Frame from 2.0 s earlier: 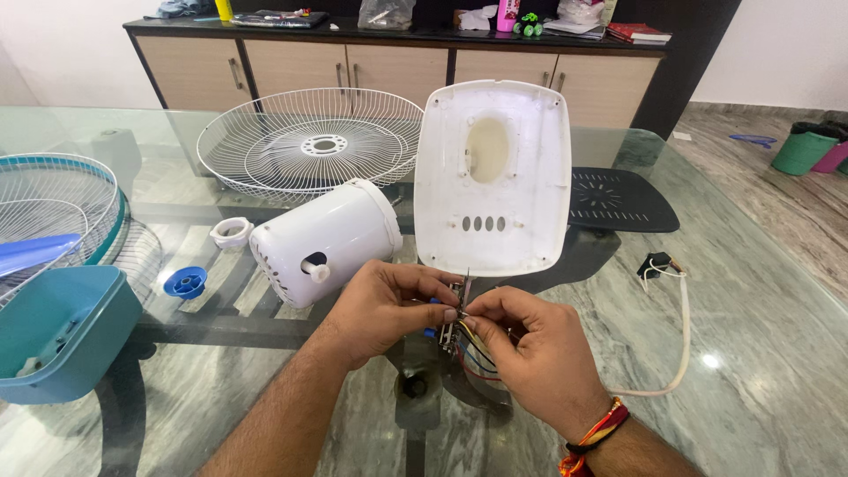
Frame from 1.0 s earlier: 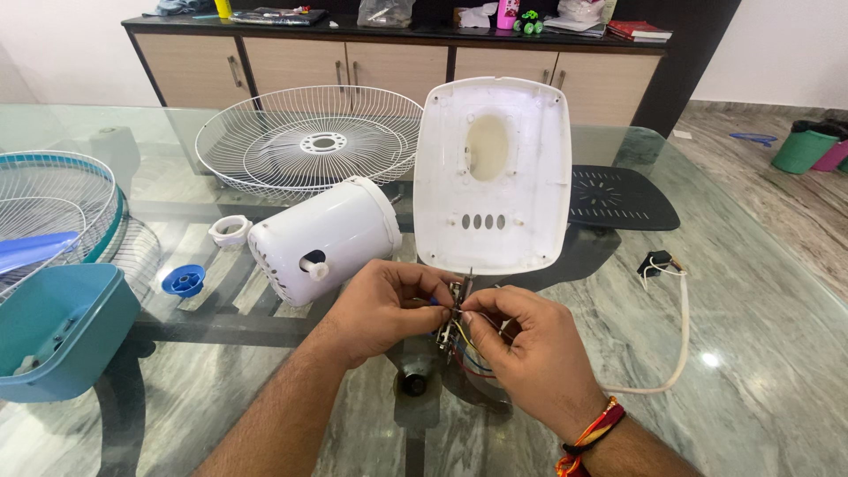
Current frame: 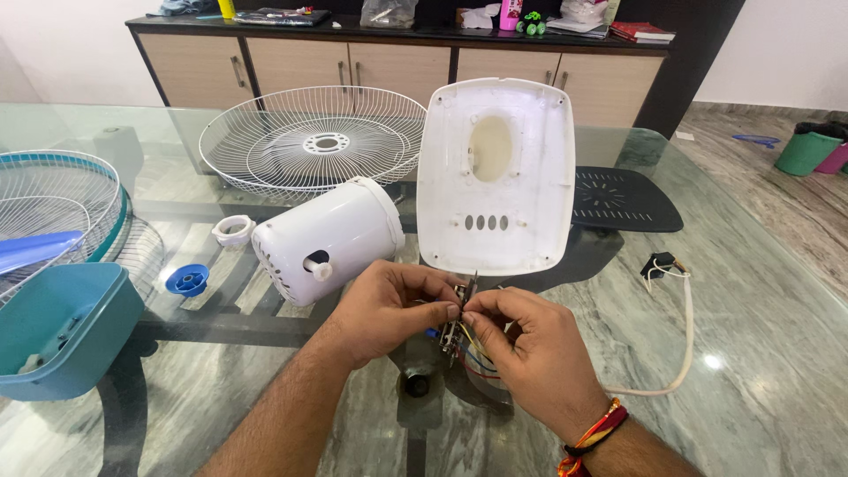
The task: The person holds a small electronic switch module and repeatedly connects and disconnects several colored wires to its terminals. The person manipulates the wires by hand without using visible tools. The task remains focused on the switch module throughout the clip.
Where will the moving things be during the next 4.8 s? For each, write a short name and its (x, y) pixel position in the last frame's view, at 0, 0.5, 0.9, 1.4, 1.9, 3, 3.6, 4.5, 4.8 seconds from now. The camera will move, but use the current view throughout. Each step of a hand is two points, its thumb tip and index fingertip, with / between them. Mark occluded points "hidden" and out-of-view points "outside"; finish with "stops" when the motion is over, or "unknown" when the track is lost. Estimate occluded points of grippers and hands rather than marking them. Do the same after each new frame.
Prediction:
bunch of colored wires: (478, 358) (478, 358) (479, 359) (476, 359) (480, 361) (485, 367) (494, 365) (512, 374) (512, 374)
left hand: (455, 313)/(457, 307) (448, 316)/(453, 309) (453, 310)/(455, 302) (454, 312)/(456, 303) (453, 314)/(453, 303) (461, 315)/(456, 307) (465, 311)/(463, 300) (463, 323)/(455, 287) (459, 317)/(438, 297)
right hand: (472, 322)/(469, 315) (470, 325)/(466, 311) (472, 324)/(469, 314) (473, 329)/(468, 301) (472, 327)/(466, 314) (475, 321)/(471, 325) (484, 313)/(479, 315) (543, 304)/(546, 291) (543, 294)/(537, 283)

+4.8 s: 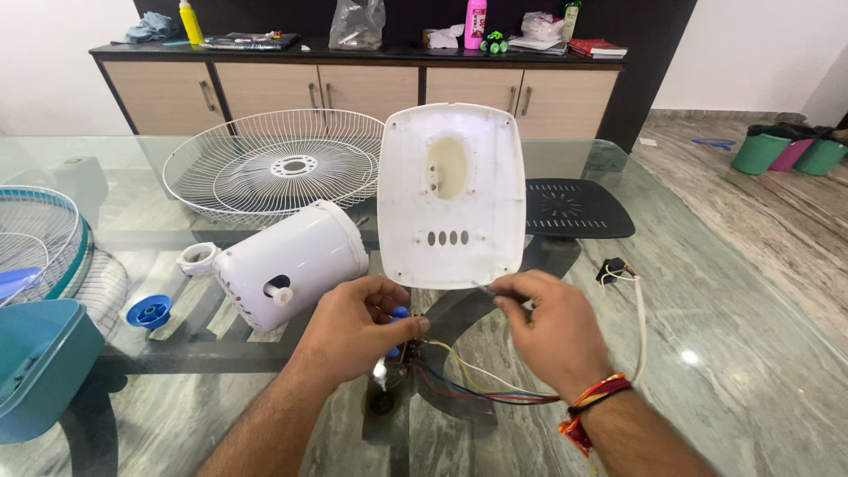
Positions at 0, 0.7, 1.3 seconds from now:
switch module with blue buttons: (407, 347) (410, 331) (424, 326)
left hand: (421, 328)/(402, 310) (413, 325)/(408, 301) (390, 307)/(382, 292)
right hand: (499, 302)/(494, 291) (420, 339)/(420, 306) (512, 287)/(522, 255)

